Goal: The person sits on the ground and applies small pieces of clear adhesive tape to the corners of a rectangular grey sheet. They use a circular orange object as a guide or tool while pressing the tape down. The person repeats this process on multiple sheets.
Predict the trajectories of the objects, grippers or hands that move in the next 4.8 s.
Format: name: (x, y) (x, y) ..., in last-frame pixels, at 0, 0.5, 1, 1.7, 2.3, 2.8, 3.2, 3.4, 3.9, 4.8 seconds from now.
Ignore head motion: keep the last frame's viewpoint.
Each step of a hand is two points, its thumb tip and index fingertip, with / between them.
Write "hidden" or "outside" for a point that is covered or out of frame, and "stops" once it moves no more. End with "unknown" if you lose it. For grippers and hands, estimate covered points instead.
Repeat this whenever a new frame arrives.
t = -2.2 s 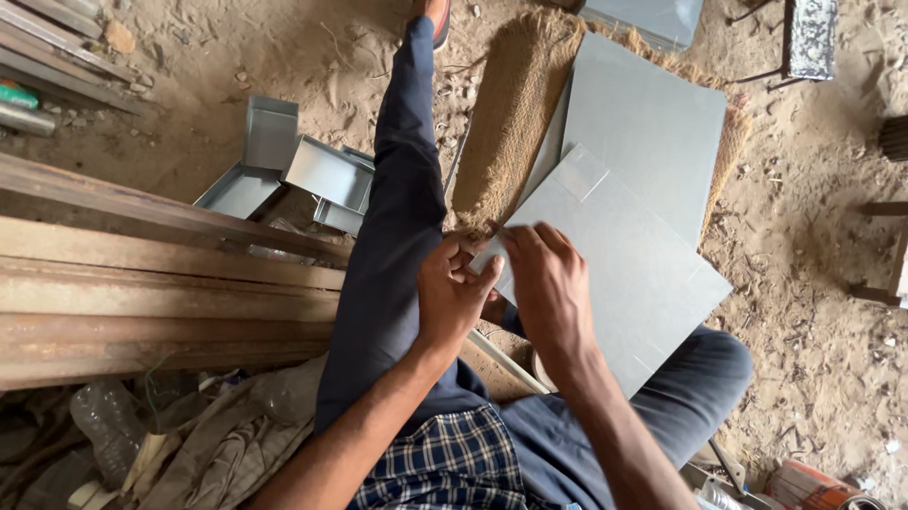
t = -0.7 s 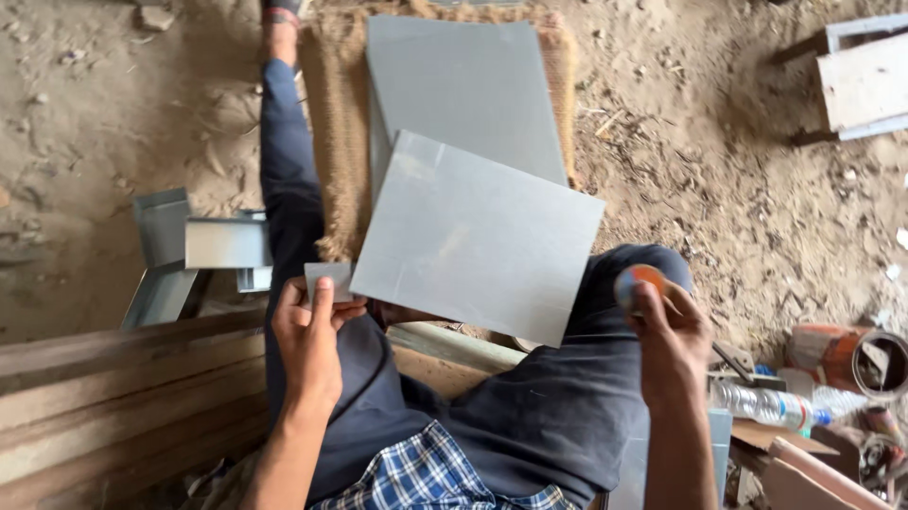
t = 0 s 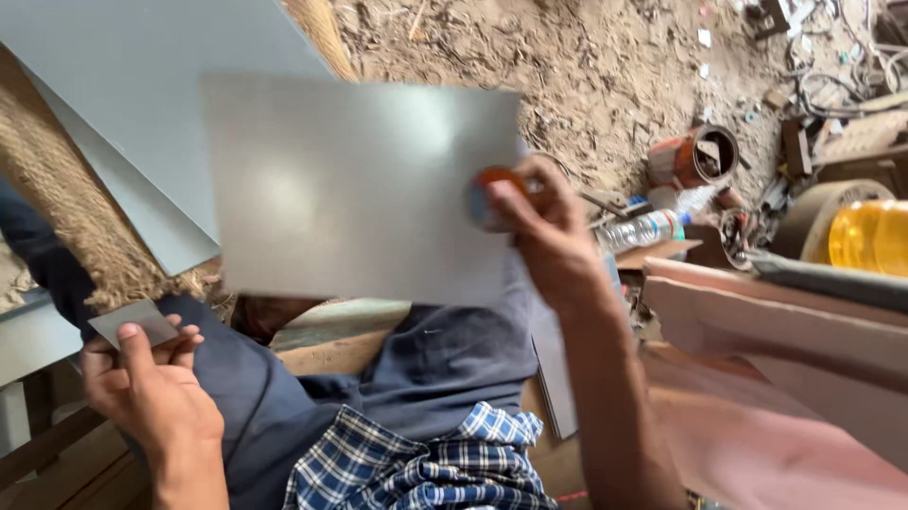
grey metal sheet: (363, 191) (615, 292) (590, 346) (590, 346) (577, 354) (572, 352) (571, 349) (571, 349) (569, 342) (591, 299)
small square metal template: (133, 326) (143, 312) (129, 316) (150, 318) (151, 321) (155, 319) (155, 320) (155, 320) (155, 320) (170, 333)
orange and blue disc: (495, 198) (688, 360) (647, 425) (626, 423) (607, 433) (612, 433) (603, 432) (603, 430) (600, 414) (552, 357)
left hand: (130, 324)/(130, 321) (142, 315)/(144, 315) (134, 319)/(129, 317) (148, 319)/(150, 320) (148, 321)/(147, 321) (148, 320)/(150, 320) (152, 320)/(153, 319) (151, 320)/(151, 318) (149, 318)/(151, 318) (156, 328)/(151, 324)
right hand: (505, 192)/(513, 189) (697, 350)/(695, 337) (661, 409)/(657, 401) (632, 416)/(628, 412) (609, 425)/(605, 421) (609, 422)/(608, 420) (604, 425)/(601, 422) (606, 424)/(603, 422) (603, 408)/(600, 405) (538, 327)/(526, 320)

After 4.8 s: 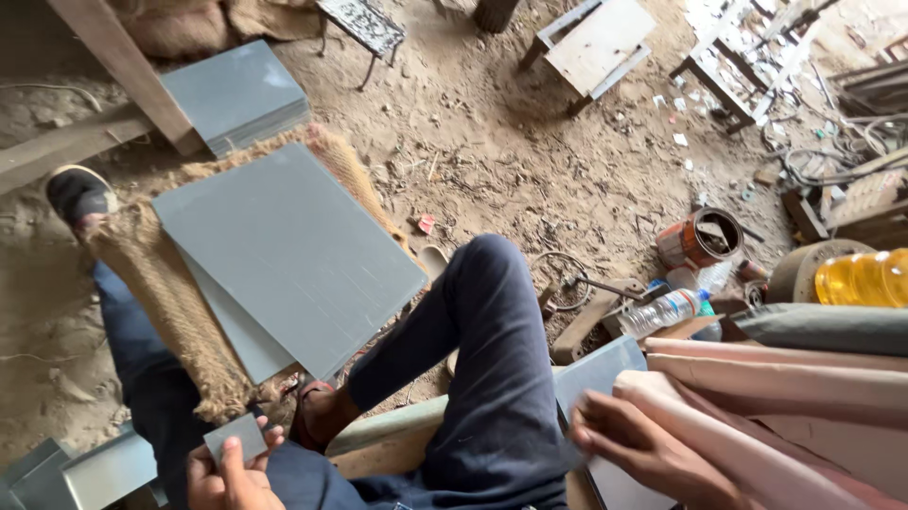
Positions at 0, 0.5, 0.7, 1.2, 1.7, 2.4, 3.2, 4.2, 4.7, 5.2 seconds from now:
grey metal sheet: (291, 255) (291, 255) (297, 264) (290, 284) (296, 301) (304, 272) (289, 266) (281, 257) stops
small square metal template: (236, 441) (172, 464) (196, 454) (226, 444) (229, 440) (270, 405) (288, 379) (289, 368) stops
orange and blue disc: (576, 448) (361, 278) (348, 294) (345, 332) (357, 337) (315, 293) stops
left hand: (226, 435)/(221, 432) (158, 467)/(179, 438) (177, 458)/(185, 410) (207, 444)/(220, 416) (214, 442)/(240, 414) (267, 414)/(268, 404) (276, 389)/(268, 388) (276, 382)/(266, 378) stops
right hand: (559, 418)/(548, 413) (362, 260)/(365, 252) (344, 274)/(354, 263) (339, 323)/(358, 292) (355, 329)/(367, 285) (315, 277)/(316, 264) (304, 287)/(304, 278) (301, 283)/(307, 273) stops

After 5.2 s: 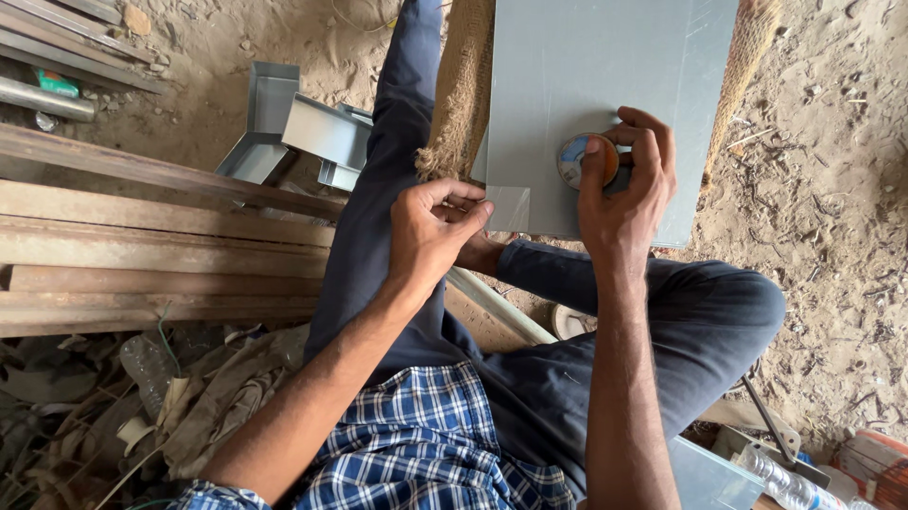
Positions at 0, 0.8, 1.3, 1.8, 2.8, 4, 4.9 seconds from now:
grey metal sheet: (586, 105) (582, 106) (580, 104) (554, 115) (547, 117) (539, 110) (551, 115)
small square metal template: (508, 208) (504, 208) (503, 209) (496, 228) (495, 229) (491, 223) (501, 224)
orange and blue disc: (587, 162) (608, 155) (608, 155) (568, 171) (529, 265) (517, 215) (523, 235)
left hand: (489, 208)/(485, 197) (463, 183)/(477, 197) (468, 187)/(482, 198) (503, 226)/(489, 229) (497, 224)/(487, 221) (500, 225)/(493, 220) (507, 219)/(489, 219)
right hand: (596, 141)/(607, 140) (628, 133)/(623, 136) (632, 134)/(629, 141) (574, 146)/(577, 144) (523, 259)/(537, 269) (518, 208)/(531, 215) (518, 210)/(531, 214)

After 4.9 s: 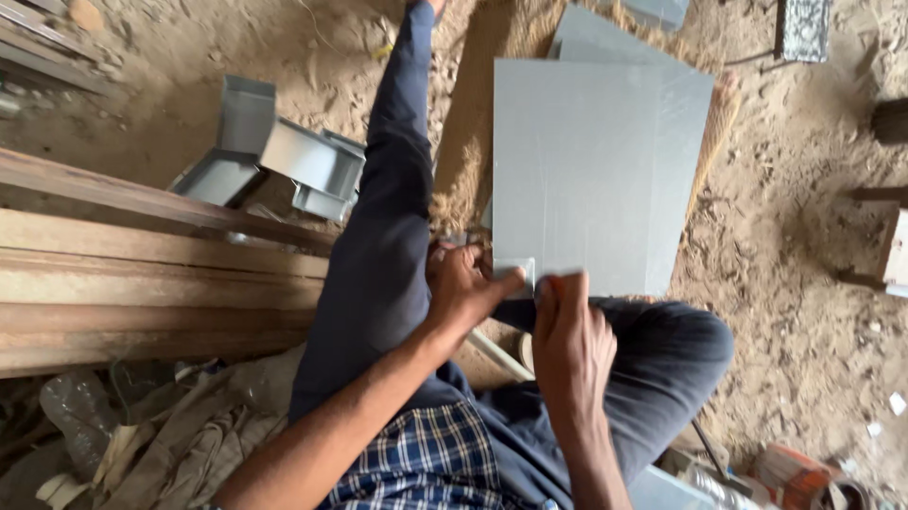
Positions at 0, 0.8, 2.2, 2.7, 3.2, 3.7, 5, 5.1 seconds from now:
orange and blue disc: (548, 290) (545, 283) (545, 273) (544, 295) (550, 287) (546, 256) (545, 266) (547, 301)
left hand: (521, 269)/(501, 267) (519, 273)/(500, 273) (519, 274)/(499, 279) (514, 273)/(501, 265) (517, 278)/(505, 275) (518, 279)/(512, 273) (518, 279)/(493, 286) (515, 278)/(501, 274)
right hand: (545, 266)/(555, 270) (543, 270)/(552, 276) (546, 263)/(554, 268) (546, 280)/(555, 287) (550, 281)/(556, 289) (552, 256)/(559, 261) (545, 264)/(551, 273) (547, 285)/(553, 295)

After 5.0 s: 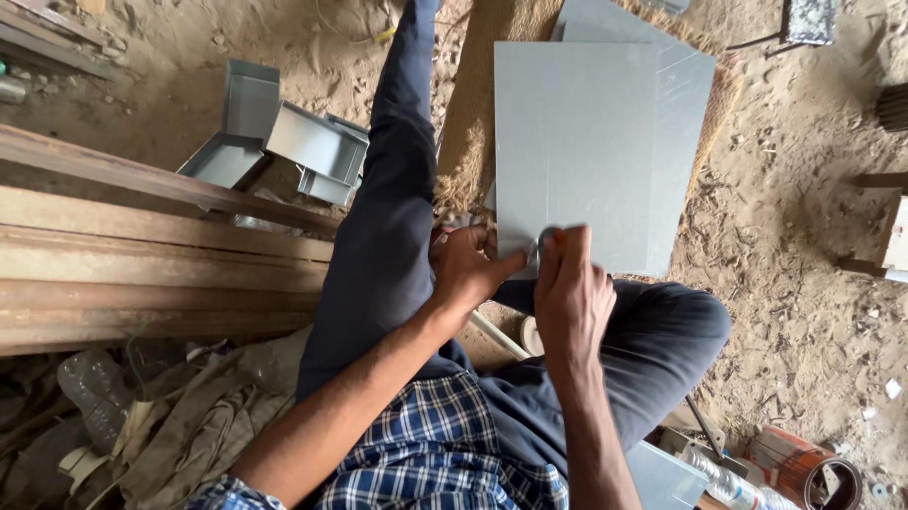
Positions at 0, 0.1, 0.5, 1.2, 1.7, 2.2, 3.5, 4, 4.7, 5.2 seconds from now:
grey metal sheet: (576, 157) (581, 154) (581, 160) (579, 232) (573, 218) (586, 229) (624, 234) (593, 230) (582, 231) (586, 232)
small square metal template: (515, 256) (521, 254) (518, 252) (471, 230) (468, 236) (473, 233) (496, 234) (481, 238) stops
orange and blue disc: (552, 242) (554, 276) (554, 215) (583, 293) (525, 229) (495, 207) (520, 211) (497, 205) (495, 215) (489, 204)
left hand: (525, 257)/(500, 264) (522, 256)/(508, 252) (525, 252)/(510, 257) (481, 230)/(463, 207) (481, 239)/(463, 211) (489, 235)/(475, 214) (506, 243)/(494, 218) (498, 241)/(487, 216) (494, 245)/(482, 225) (492, 245)/(481, 225)
right hand: (552, 240)/(558, 249) (555, 261)/(560, 271) (558, 206)/(565, 218) (578, 280)/(587, 285) (520, 239)/(527, 220) (500, 215)/(500, 207) (523, 234)/(519, 214) (504, 222)/(507, 219) (500, 235)/(501, 221) (499, 221)/(496, 206)

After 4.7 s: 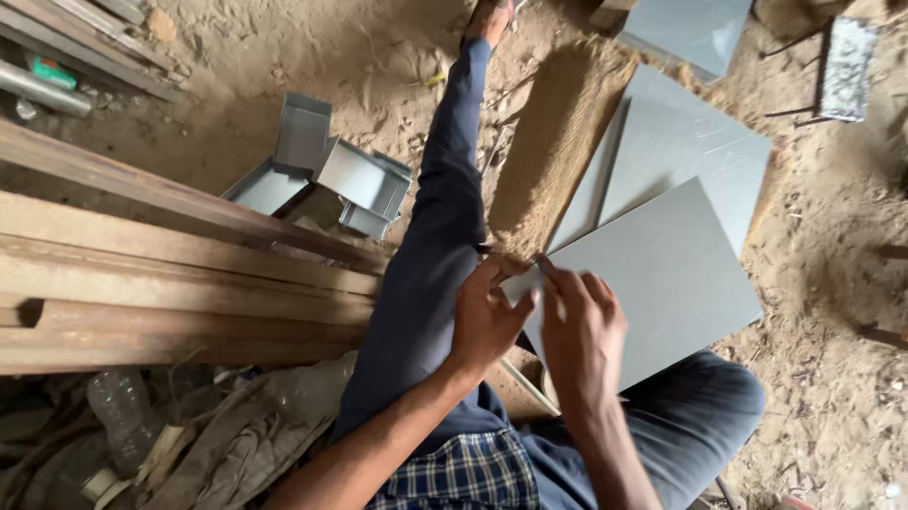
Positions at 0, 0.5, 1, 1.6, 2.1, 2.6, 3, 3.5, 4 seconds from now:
grey metal sheet: (636, 293) (638, 293) (641, 299) (655, 310) (683, 306) (774, 272) stops
small square metal template: (521, 288) (519, 287) (522, 290) (501, 315) (530, 299) (644, 233) (728, 226) (710, 220) (707, 217)
orange and blue disc: (545, 268) (537, 255) (542, 249) (717, 336) (664, 370) (814, 279) (802, 220) (804, 245) (749, 225)
left hand: (536, 294)/(526, 273) (535, 294)/(526, 273) (537, 299)/(526, 277) (504, 313)/(507, 312) (533, 295)/(535, 300) (652, 238)/(642, 226) (733, 225)/(717, 221) (718, 220)/(708, 211) (717, 218)/(707, 213)
right hand: (548, 288)/(550, 274) (547, 272)/(544, 257) (551, 267)/(546, 263) (702, 339)/(716, 333) (626, 365)/(706, 345) (782, 268)/(798, 263) (792, 201)/(780, 211) (802, 243)/(778, 232) (771, 222)/(750, 212)

